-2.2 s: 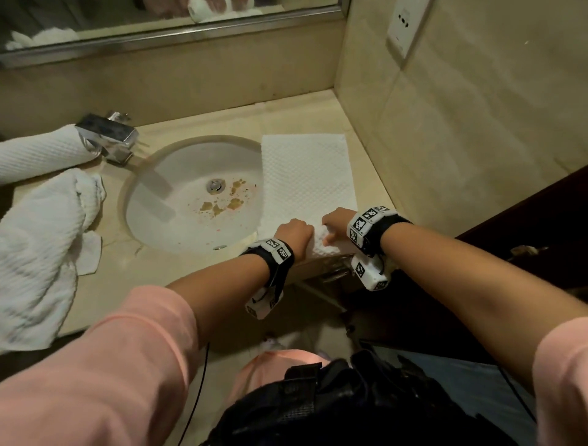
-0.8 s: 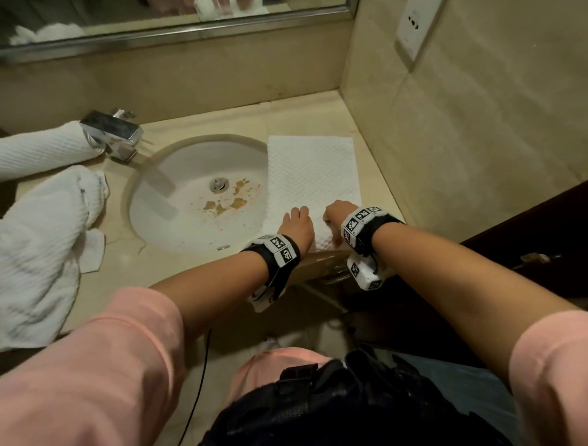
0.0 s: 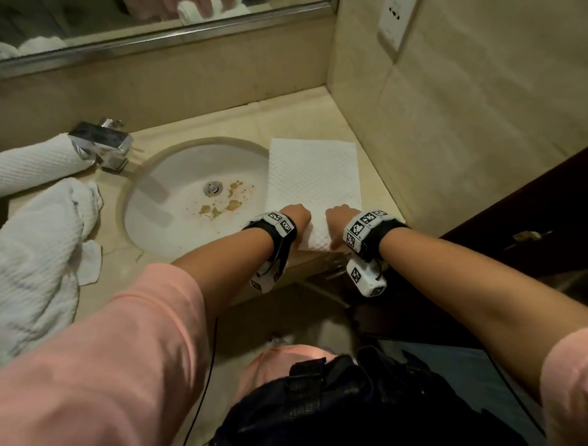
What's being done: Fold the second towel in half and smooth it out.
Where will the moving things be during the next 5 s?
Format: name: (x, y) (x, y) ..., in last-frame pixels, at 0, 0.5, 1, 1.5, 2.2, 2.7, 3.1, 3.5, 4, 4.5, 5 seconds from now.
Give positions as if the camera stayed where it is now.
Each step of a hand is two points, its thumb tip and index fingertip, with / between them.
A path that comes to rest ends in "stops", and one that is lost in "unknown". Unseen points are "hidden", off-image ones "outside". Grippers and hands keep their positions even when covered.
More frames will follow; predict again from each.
white waffle-textured towel: (314, 194) (314, 192) (312, 191) (310, 186) (315, 177) (316, 173) (316, 177) (313, 188) (313, 172) stops
left hand: (297, 245)/(296, 234) (301, 240)/(298, 225) (301, 242)/(297, 228) (304, 233)/(310, 214) (306, 217)/(310, 204) (305, 212)/(309, 202) (308, 207)/(307, 201) (308, 203)/(311, 188) (307, 194)/(310, 182) (307, 197)/(309, 184) (309, 197)/(304, 184)
right hand: (329, 254)/(334, 235) (331, 228)/(327, 223) (330, 235)/(328, 224) (320, 233)/(330, 217) (321, 218)/(318, 201) (324, 207)/(328, 191) (331, 225)/(325, 191) (332, 218)/(328, 194) (343, 195)/(340, 185) (328, 205)/(330, 193) (340, 206)/(330, 177)

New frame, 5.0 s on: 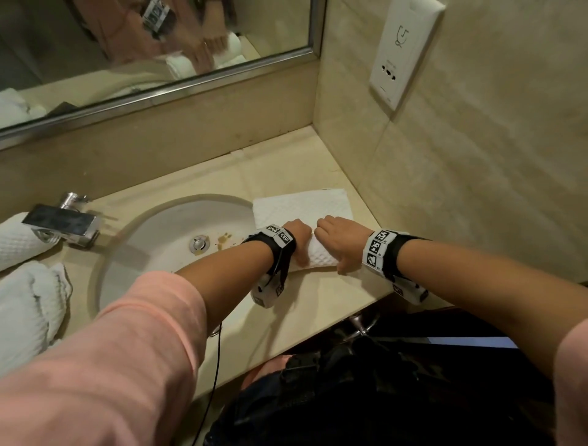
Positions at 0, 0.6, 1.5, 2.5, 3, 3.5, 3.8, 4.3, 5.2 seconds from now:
white waffle-textured towel: (313, 239) (318, 232) (307, 220) (310, 226) (305, 228) (305, 227) (304, 223) (306, 224) (300, 214)
left hand: (308, 266)/(301, 249) (307, 249)/(307, 231) (311, 252)/(306, 231) (312, 250)/(300, 228) (311, 246)/(302, 226) (313, 249)/(297, 212) (311, 244)/(305, 218) (311, 244)/(295, 218) (297, 232)/(287, 201)
right hand: (342, 274)/(329, 241) (333, 247)/(324, 230) (321, 248)/(342, 223) (318, 244)/(337, 220) (321, 254)/(308, 213) (318, 245)/(307, 215) (324, 227)/(316, 210) (321, 243)/(314, 213) (313, 215)/(302, 201)

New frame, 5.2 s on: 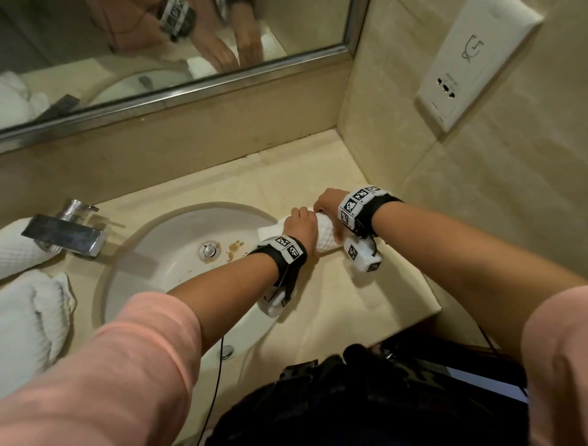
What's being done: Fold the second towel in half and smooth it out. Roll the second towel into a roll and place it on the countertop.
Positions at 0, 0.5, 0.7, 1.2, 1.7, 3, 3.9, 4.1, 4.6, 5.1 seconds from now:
white waffle-textured towel: (322, 232) (318, 226) (317, 225) (315, 220) (319, 218) (311, 222) (313, 231) (306, 229) (201, 295) outside
left hand: (317, 251)/(308, 216) (314, 241)/(303, 213) (316, 242)/(301, 212) (307, 242)/(299, 207) (313, 249)/(304, 210) (285, 212)/(289, 227) (282, 220)/(283, 232) (272, 218)/(280, 226) (148, 299)/(164, 306) outside
right hand: (337, 236)/(325, 218) (340, 225)/(321, 197) (326, 228)/(321, 212) (330, 212)/(327, 203) (314, 194)/(347, 183) (319, 200)/(356, 222) (334, 217)/(341, 221) (328, 217)/(334, 218) (231, 272)/(240, 271) (28, 341)/(63, 335)

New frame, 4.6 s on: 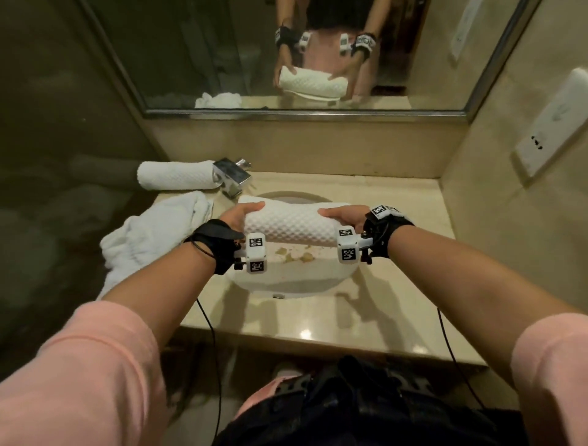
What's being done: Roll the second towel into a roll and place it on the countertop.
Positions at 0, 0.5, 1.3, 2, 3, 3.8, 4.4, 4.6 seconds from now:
white waffle-textured towel: (294, 222) (189, 213) (177, 193) (167, 202) (165, 197) (171, 205) (173, 201) (167, 199)
white towel with embossed flower: (152, 237) (152, 237) (152, 237) (152, 237) (152, 237) (152, 237) (152, 237) (196, 304)
left hand: (267, 206)/(272, 216) (148, 196)/(161, 206) (139, 176)/(150, 191) (132, 195)/(140, 200) (121, 190)/(139, 192) (123, 188)/(139, 199) (138, 192)/(144, 212) (157, 220)/(159, 226)
right hand: (319, 215)/(323, 222) (204, 201)/(215, 209) (182, 173)/(195, 185) (179, 178)/(181, 185) (181, 179)/(182, 186) (182, 182)/(202, 200) (185, 188)/(206, 207) (177, 183)/(191, 206)

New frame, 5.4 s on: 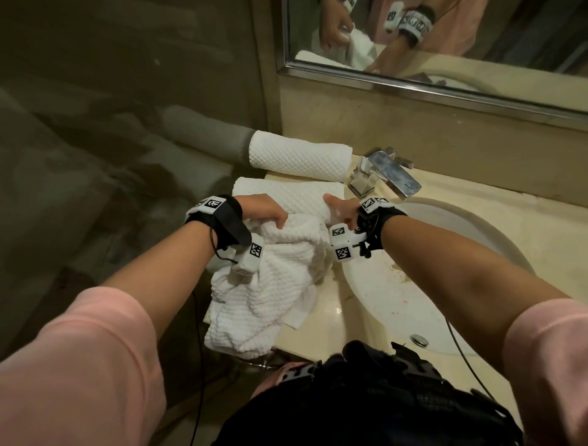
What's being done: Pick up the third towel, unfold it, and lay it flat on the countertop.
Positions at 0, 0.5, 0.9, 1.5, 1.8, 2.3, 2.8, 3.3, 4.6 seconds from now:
white waffle-textured towel: (289, 197) (273, 273) stops
white towel with embossed flower: (266, 280) (268, 290) (281, 322) outside hidden hidden hidden hidden hidden
left hand: (281, 228)/(270, 218) (283, 223)/(277, 219) (277, 244)/(275, 238) (373, 390)/(367, 381) unknown
right hand: (321, 193)/(334, 223) (290, 209)/(291, 217) (293, 272)/(291, 261) (386, 366)/(388, 332) unknown

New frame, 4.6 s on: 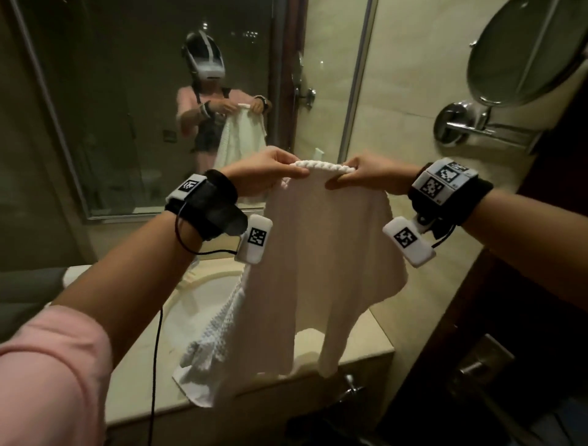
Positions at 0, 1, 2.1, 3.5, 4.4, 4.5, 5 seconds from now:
white towel with embossed flower: (308, 271) (387, 318) (419, 435) (339, 367) (304, 359) (298, 349) (285, 314)
left hand: (307, 175)/(306, 182) (404, 215)/(412, 211) (361, 290)/(382, 301) (330, 229)/(340, 235) (230, 232)/(228, 238) (224, 229)/(222, 236) (212, 212)/(210, 221)
right hand: (325, 186)/(340, 191) (410, 206)/(406, 214) (481, 261)/(448, 273) (387, 379)/(365, 363) (380, 255)/(382, 257) (370, 247)/(374, 244) (338, 219)/(350, 215)

